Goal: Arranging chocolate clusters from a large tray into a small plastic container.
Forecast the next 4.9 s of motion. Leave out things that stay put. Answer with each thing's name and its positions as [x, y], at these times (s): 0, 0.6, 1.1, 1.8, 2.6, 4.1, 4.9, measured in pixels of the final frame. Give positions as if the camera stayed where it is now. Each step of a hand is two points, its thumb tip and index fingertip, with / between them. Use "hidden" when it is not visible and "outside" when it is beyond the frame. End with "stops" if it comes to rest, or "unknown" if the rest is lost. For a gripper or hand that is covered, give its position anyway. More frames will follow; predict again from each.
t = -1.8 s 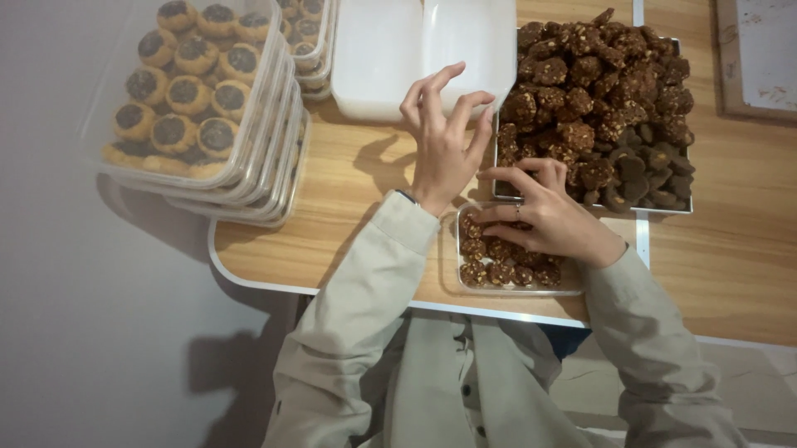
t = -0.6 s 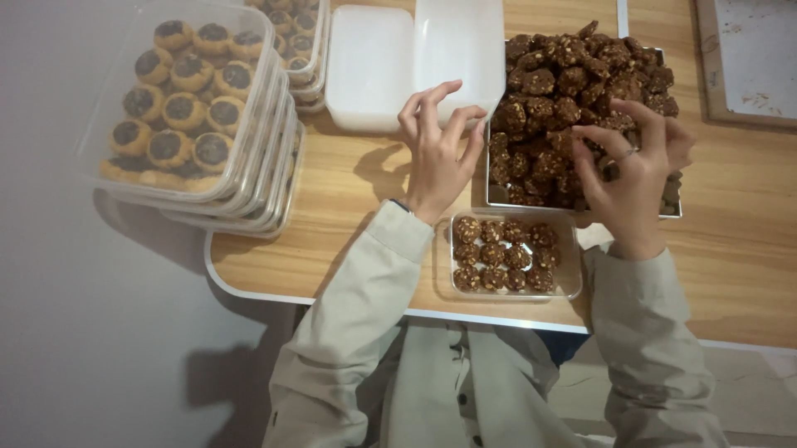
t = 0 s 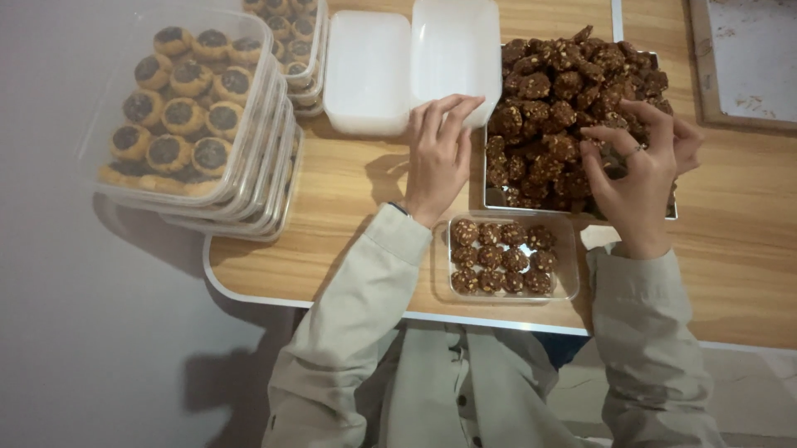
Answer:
left hand: [466, 129]/[479, 100] [490, 139]/[488, 110] [485, 142]/[486, 114] [480, 140]/[484, 107] [484, 140]/[490, 110] [485, 145]/[490, 117] [481, 143]/[487, 120]
right hand: [586, 138]/[588, 134] [578, 142]/[580, 135] [565, 152]/[569, 144] [589, 143]/[588, 138] [596, 148]/[605, 137] [571, 160]/[569, 138] [571, 154]/[587, 136]

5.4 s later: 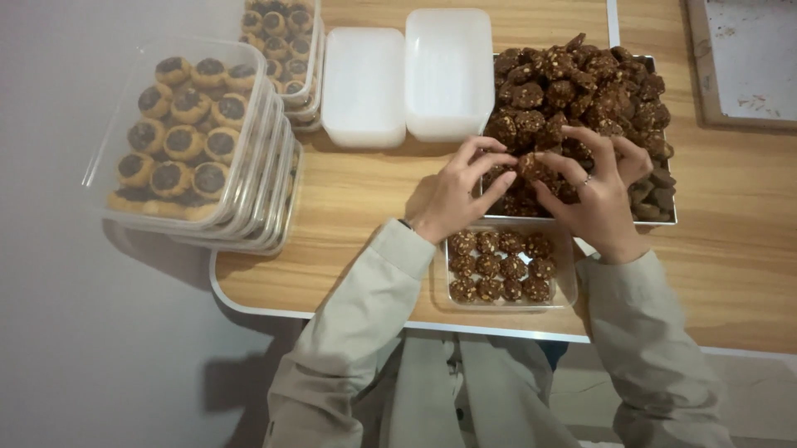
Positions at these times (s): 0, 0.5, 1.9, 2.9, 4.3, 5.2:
nutty chocolate cluster: [532, 167] [522, 173] [504, 194] [487, 230] [464, 265] [462, 265]
left hand: [512, 177]/[513, 160] [514, 176]/[511, 169] [478, 145]/[483, 135] [471, 148]/[478, 143] [471, 152]/[463, 140] [472, 152]/[463, 140]
right hand: [538, 172]/[542, 157] [527, 185]/[528, 158] [509, 210]/[513, 180] [498, 244]/[487, 219] [468, 281]/[472, 254] [467, 278]/[469, 254]

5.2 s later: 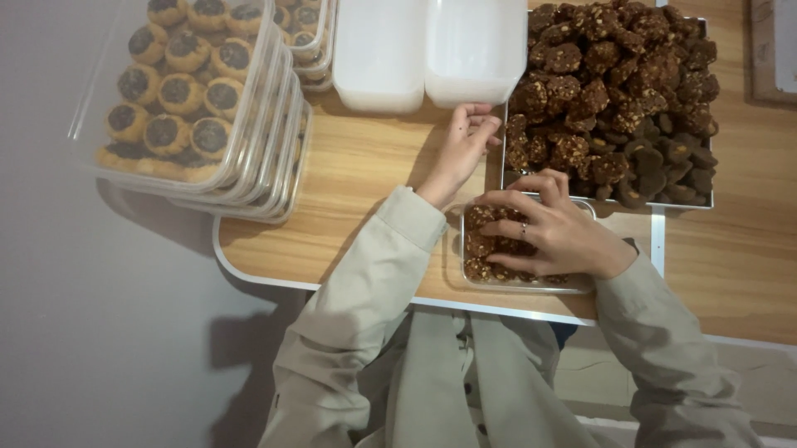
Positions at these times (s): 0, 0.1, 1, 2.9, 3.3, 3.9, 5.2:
left hand: [495, 121]/[485, 108] [496, 121]/[486, 108] [497, 120]/[486, 109] [499, 130]/[485, 115] [497, 131]/[483, 114] [503, 132]/[503, 118] [497, 133]/[508, 120]

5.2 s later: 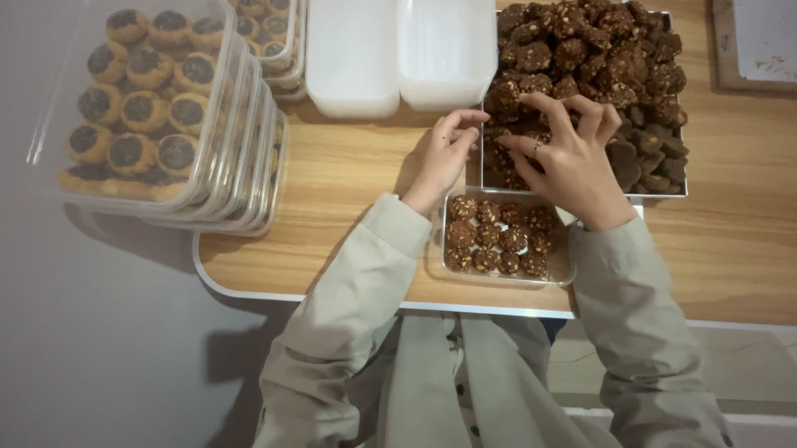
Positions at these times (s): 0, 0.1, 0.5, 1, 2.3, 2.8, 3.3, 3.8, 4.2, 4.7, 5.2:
nutty chocolate cluster: hidden hidden hidden [502, 138] [513, 138] [510, 136] [535, 119] [524, 144] [518, 138] [522, 146] [525, 147]
left hand: [474, 132]/[485, 118] [474, 132]/[484, 118] [476, 131]/[483, 119] [475, 128]/[486, 119] [500, 135]/[495, 130] [497, 131]/[499, 129] [506, 135]/[502, 100] [519, 160]/[511, 126] [516, 151]/[509, 124] [518, 157]/[511, 129] [526, 160]/[521, 132]
right hand: [517, 145]/[514, 146] [513, 146]/[514, 142] [513, 144]/[515, 125] [505, 147]/[505, 122] [506, 138]/[523, 124] [498, 143]/[522, 121] [533, 133]/[537, 110] [539, 151]/[511, 152] [533, 152]/[515, 121] [536, 150]/[513, 129] [527, 162]/[522, 133]

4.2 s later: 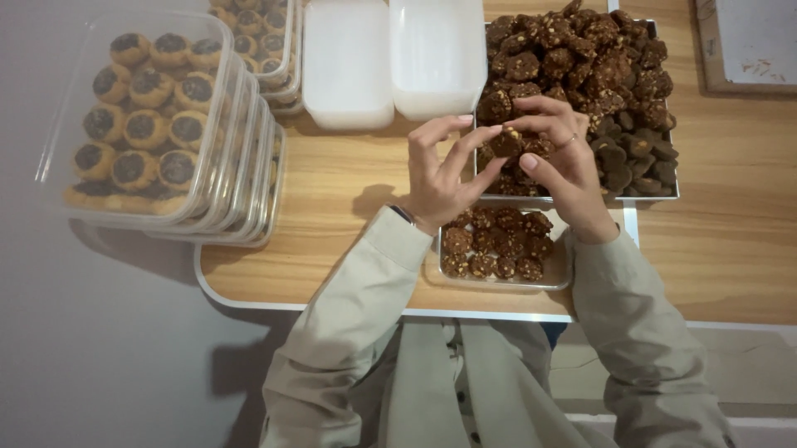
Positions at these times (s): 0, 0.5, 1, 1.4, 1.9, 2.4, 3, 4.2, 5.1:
nutty chocolate cluster: [507, 143] [511, 150] [513, 152] [515, 156] [516, 152] [514, 149] [505, 150] [506, 198] [458, 262]
left hand: [506, 156]/[497, 129] [508, 161]/[499, 135] [515, 164]/[509, 137] [517, 170]/[513, 140] [516, 167]/[510, 134] [512, 167]/[507, 129] [508, 165]/[495, 135] [465, 128]/[478, 119] [452, 122]/[473, 111]
right hand: [520, 156]/[503, 126] [523, 154]/[501, 134] [516, 166]/[510, 138] [506, 168]/[512, 137] [498, 166]/[520, 135] [529, 153]/[520, 142] [517, 163]/[519, 150] [520, 193]/[513, 184] [467, 273]/[461, 262]

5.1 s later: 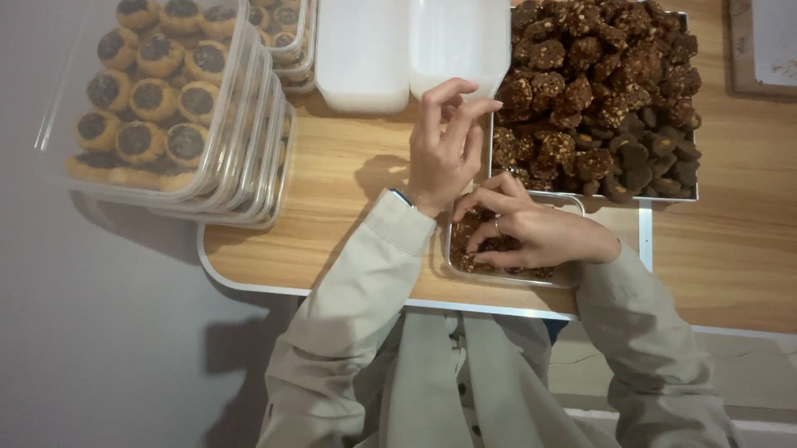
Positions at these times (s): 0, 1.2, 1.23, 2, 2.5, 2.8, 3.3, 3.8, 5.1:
right hand: [477, 269]/[471, 257] [468, 271]/[454, 253] [468, 270]/[455, 254] [478, 273]/[462, 256] [484, 273]/[460, 259] [477, 274]/[463, 258] [470, 278]/[457, 257] [464, 274]/[455, 256] [485, 238]/[475, 219]

